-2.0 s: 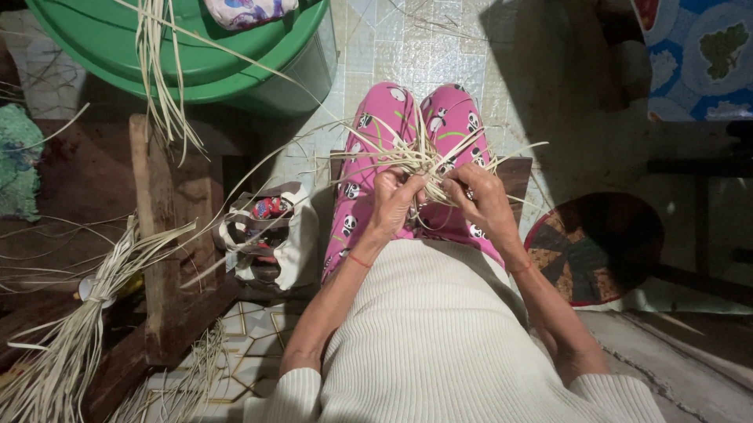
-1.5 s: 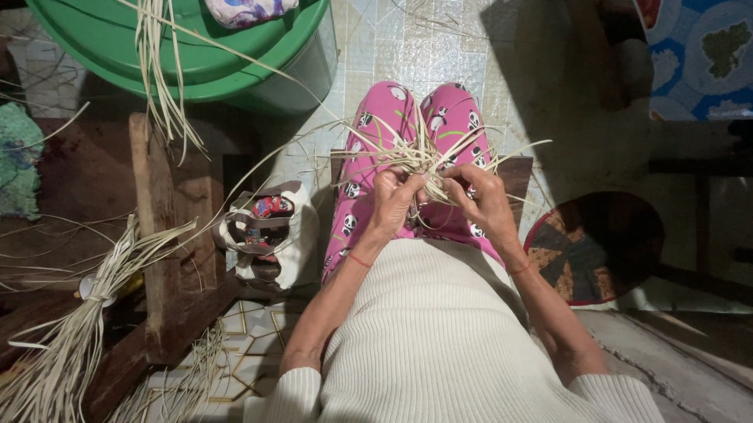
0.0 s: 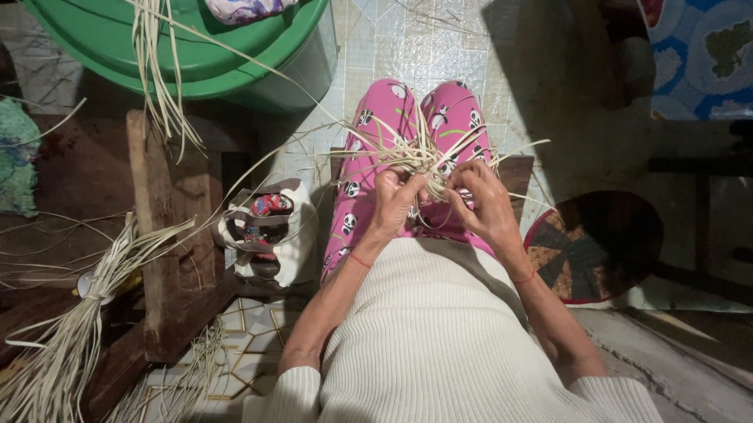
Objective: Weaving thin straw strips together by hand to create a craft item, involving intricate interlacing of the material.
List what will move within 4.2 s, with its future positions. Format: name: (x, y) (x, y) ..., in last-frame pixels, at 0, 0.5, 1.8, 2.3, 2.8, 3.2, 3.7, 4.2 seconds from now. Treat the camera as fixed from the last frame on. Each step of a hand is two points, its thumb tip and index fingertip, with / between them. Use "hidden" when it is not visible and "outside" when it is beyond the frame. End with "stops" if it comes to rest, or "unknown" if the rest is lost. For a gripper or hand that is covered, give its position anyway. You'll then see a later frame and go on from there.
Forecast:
left hand: (431, 170)/(427, 172) (432, 168)/(428, 175) (430, 180)/(425, 195) stops
right hand: (448, 194)/(451, 193) (451, 184)/(454, 181) (452, 152)/(452, 160) (446, 162)/(444, 157) (444, 180)/(445, 172) (443, 182)/(446, 178) stops

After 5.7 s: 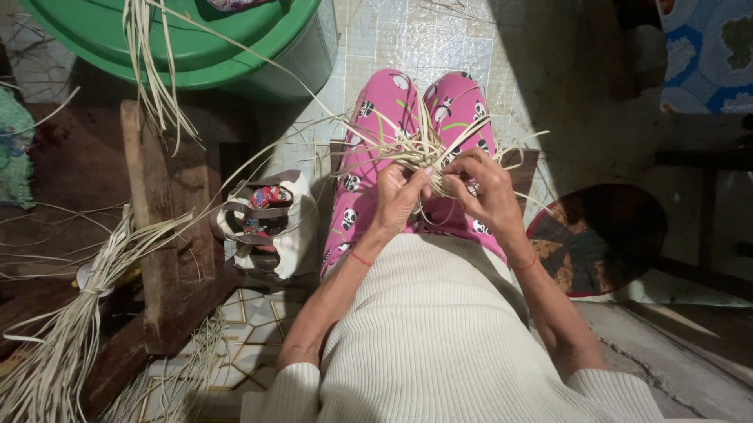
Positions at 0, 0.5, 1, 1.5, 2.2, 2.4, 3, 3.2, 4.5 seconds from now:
left hand: (433, 165)/(429, 174) (436, 165)/(433, 171) (436, 166)/(434, 173) (438, 168)/(432, 176) (439, 174)/(435, 176) (440, 176)/(436, 178) (443, 177)/(437, 182) (444, 177)/(438, 183) (440, 178)/(434, 188)
right hand: (449, 180)/(448, 175) (447, 180)/(448, 178) (449, 175)/(447, 174) (444, 178)/(445, 175) (449, 156)/(448, 149) (449, 162)/(443, 156) (439, 169)/(440, 165) (441, 169)/(443, 167) (439, 172)/(438, 170)

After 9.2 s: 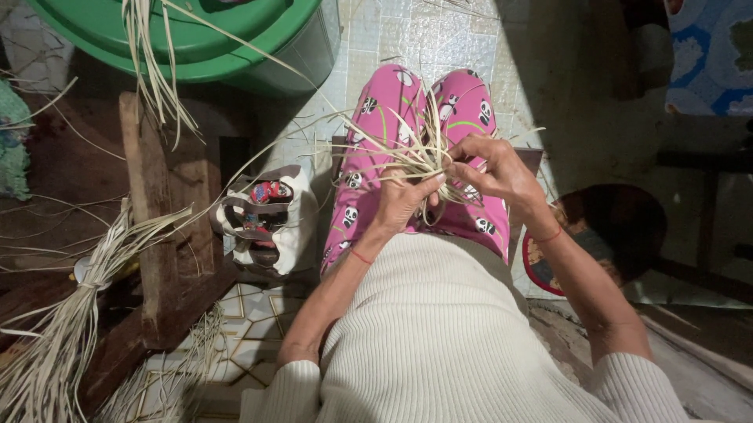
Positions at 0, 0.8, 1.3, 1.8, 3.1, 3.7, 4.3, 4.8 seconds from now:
partly woven straw craft piece: (432, 163) (434, 163) (433, 165) (437, 166) (438, 167) (444, 172) (438, 170) (442, 166)
right hand: (449, 176)/(449, 170) (453, 175)/(449, 170) (459, 173)/(456, 165) (476, 177)/(481, 164) (456, 181)/(458, 179) (559, 105)/(570, 107) (467, 189)/(467, 170) (456, 175)/(455, 162)

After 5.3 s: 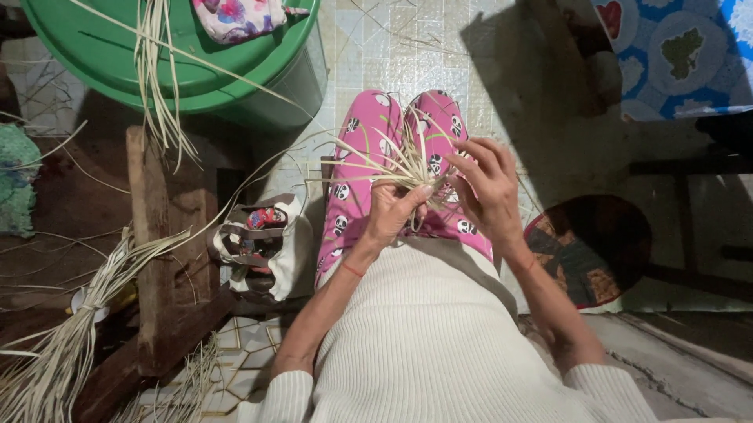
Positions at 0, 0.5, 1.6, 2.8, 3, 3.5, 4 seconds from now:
left hand: (432, 187)/(429, 193) (429, 187)/(426, 189) (431, 185)/(430, 191) (437, 191)/(431, 208) (435, 192)/(428, 207) (430, 192)/(427, 204) (433, 199)/(431, 200)
right hand: (447, 173)/(445, 157) (450, 183)/(447, 176) (443, 191)/(441, 186) (430, 189)/(432, 189) (429, 189)/(429, 188) (430, 191)/(435, 185) (422, 190)/(411, 187)

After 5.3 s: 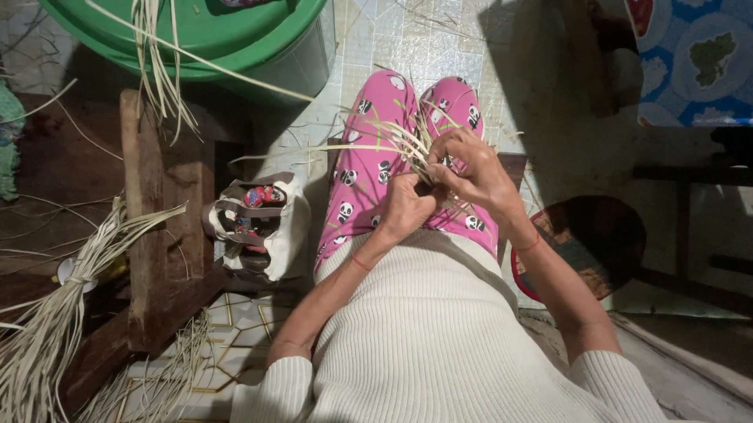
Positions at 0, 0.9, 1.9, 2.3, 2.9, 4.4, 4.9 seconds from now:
partly woven straw craft piece: (424, 165) (422, 165) (418, 161) (426, 169) (436, 173) (433, 172) (430, 170)
left hand: (446, 193)/(447, 191) (438, 198)/(444, 191) (453, 185)/(446, 189) (437, 188)/(434, 193) (447, 177)/(440, 189) (439, 178)/(436, 188) (437, 174)/(431, 177)
right hand: (428, 173)/(430, 169) (433, 169)/(429, 162) (416, 164)/(428, 160) (453, 150)/(454, 138) (455, 184)/(460, 179) (446, 189)/(446, 191) (434, 191)/(438, 194)

